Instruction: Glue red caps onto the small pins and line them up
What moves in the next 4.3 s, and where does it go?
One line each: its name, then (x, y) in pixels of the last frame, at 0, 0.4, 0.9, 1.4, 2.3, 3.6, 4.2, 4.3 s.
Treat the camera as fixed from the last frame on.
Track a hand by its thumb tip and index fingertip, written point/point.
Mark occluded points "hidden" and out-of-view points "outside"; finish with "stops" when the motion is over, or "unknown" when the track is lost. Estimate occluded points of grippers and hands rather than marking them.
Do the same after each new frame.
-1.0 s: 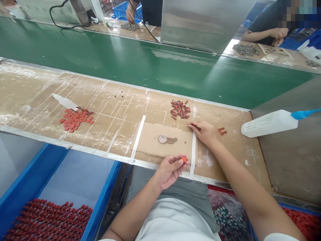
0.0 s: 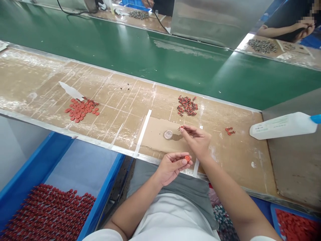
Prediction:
round red cap: (188, 158) (184, 156) (184, 156) (180, 152) (188, 149) (188, 150) (193, 150) (195, 150)
small red and dark pin: (182, 127) (174, 130) (172, 131) (182, 127) (199, 148) (196, 149) (200, 150) (202, 150)
left hand: (187, 161)/(188, 154) (184, 159)/(185, 153) (183, 158)/(185, 152) (180, 154)/(181, 148) (188, 151)/(187, 144) (188, 151)/(188, 146) (194, 154)/(192, 146) (196, 155)/(194, 147)
right hand: (182, 130)/(183, 125) (175, 132)/(173, 129) (173, 132)/(170, 131) (183, 128)/(184, 125) (196, 155)/(204, 147) (193, 156)/(201, 148) (197, 156)/(204, 149) (199, 155)/(205, 149)

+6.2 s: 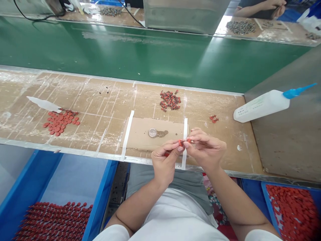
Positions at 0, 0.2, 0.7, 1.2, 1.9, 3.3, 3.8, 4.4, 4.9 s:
round red cap: (181, 143) (181, 143) (181, 145) (182, 150) (190, 152) (217, 125) stops
small red and dark pin: (188, 141) (188, 140) (188, 140) (188, 144) (199, 145) (220, 123) stops
round red cap: hidden hidden hidden hidden hidden (178, 152) (183, 152) (174, 151) (167, 151)
left hand: (183, 148)/(179, 146) (183, 148)/(180, 145) (181, 148)/(179, 144) (184, 151)/(180, 148) (190, 151)/(188, 147) (174, 137)/(187, 135) (179, 138)/(192, 136) (172, 147)/(175, 143) (167, 152)/(168, 146)
right hand: (184, 142)/(188, 141) (184, 144)/(189, 140) (186, 143)/(190, 137) (185, 146)/(191, 133) (198, 148)/(202, 133) (207, 147)/(210, 139) (184, 157)/(185, 147) (181, 148)/(182, 139) (175, 89)/(179, 91)

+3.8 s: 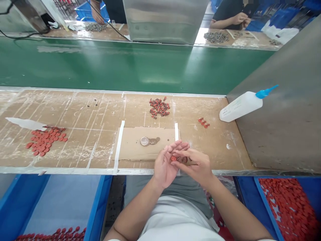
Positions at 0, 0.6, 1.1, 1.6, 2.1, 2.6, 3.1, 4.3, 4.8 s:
round red cap: (174, 159) (166, 158) (158, 159) (157, 158) (156, 157) (154, 158) (143, 155) (135, 152) (135, 153)
small red and dark pin: hidden hidden hidden (164, 100) (166, 100) (168, 95) (166, 128) (145, 136) (143, 138)
left hand: (168, 144)/(181, 141) (163, 154)/(166, 149) (159, 161)/(159, 154) (156, 160)/(157, 154) (155, 160)/(157, 154) (153, 160)/(155, 154) (143, 158)/(143, 150) (134, 154)/(136, 149) (134, 155)/(136, 149)
right hand: (175, 163)/(175, 153) (171, 154)/(171, 146) (162, 97)/(167, 98) (165, 102)/(165, 99) (166, 101)/(169, 99) (167, 100)/(167, 99) (162, 130)/(161, 128) (146, 139)/(143, 136) (146, 141)/(140, 137)

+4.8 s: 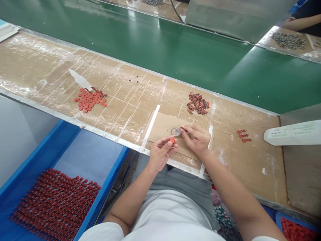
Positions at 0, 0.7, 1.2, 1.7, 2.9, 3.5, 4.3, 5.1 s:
round red cap: (172, 141) (187, 144) (195, 147) (197, 149) (196, 148) (197, 149) (198, 149) (207, 157)
small red and dark pin: (183, 129) (208, 131) (214, 142) (211, 150) (205, 149) (205, 149) (206, 150) (220, 161)
left hand: (172, 142)/(172, 137) (187, 146)/(187, 140) (195, 149)/(193, 142) (196, 151)/(196, 145) (197, 151)/(194, 145) (199, 152)/(195, 147) (202, 155)/(195, 148) (210, 165)/(205, 155)
right hand: (183, 132)/(181, 127) (210, 134)/(209, 131) (214, 147)/(215, 140) (204, 158)/(217, 149) (201, 155)/(210, 148) (201, 156)/(211, 148) (201, 156)/(211, 148) (212, 160)/(227, 160)

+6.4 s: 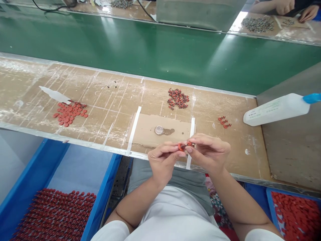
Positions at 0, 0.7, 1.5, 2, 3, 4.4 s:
round red cap: (181, 147) (182, 146) (183, 148) (184, 156) (187, 162) (188, 158)
small red and dark pin: (189, 144) (191, 143) (191, 144) (189, 148) (190, 154) (190, 149)
left hand: (186, 155)/(177, 149) (187, 153)/(180, 149) (186, 154)/(180, 149) (185, 158)/(180, 154) (186, 162)/(184, 162) (186, 159)/(186, 156)
right hand: (186, 149)/(190, 141) (188, 148)/(193, 142) (187, 150)/(193, 142) (186, 153)/(189, 145) (188, 159)/(187, 148) (190, 156)/(188, 147)

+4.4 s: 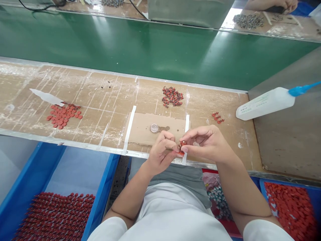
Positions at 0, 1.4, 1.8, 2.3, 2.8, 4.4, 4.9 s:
round red cap: (181, 153) (182, 151) (183, 153) (184, 152) (191, 143) hidden (224, 124)
small red and dark pin: (182, 144) (182, 143) (183, 145) (184, 143) (193, 137) (230, 132) (229, 124)
left hand: (179, 154)/(178, 152) (180, 151)/(180, 148) (181, 153)/(182, 151) (182, 153)/(185, 151) (188, 150)/(184, 139) (194, 155)/(202, 137) unknown
right hand: (182, 151)/(180, 143) (185, 146)/(182, 141) (185, 150)/(183, 143) (186, 148)/(184, 141) (195, 142)/(194, 136) (225, 131)/(227, 129) (223, 122)/(224, 121)

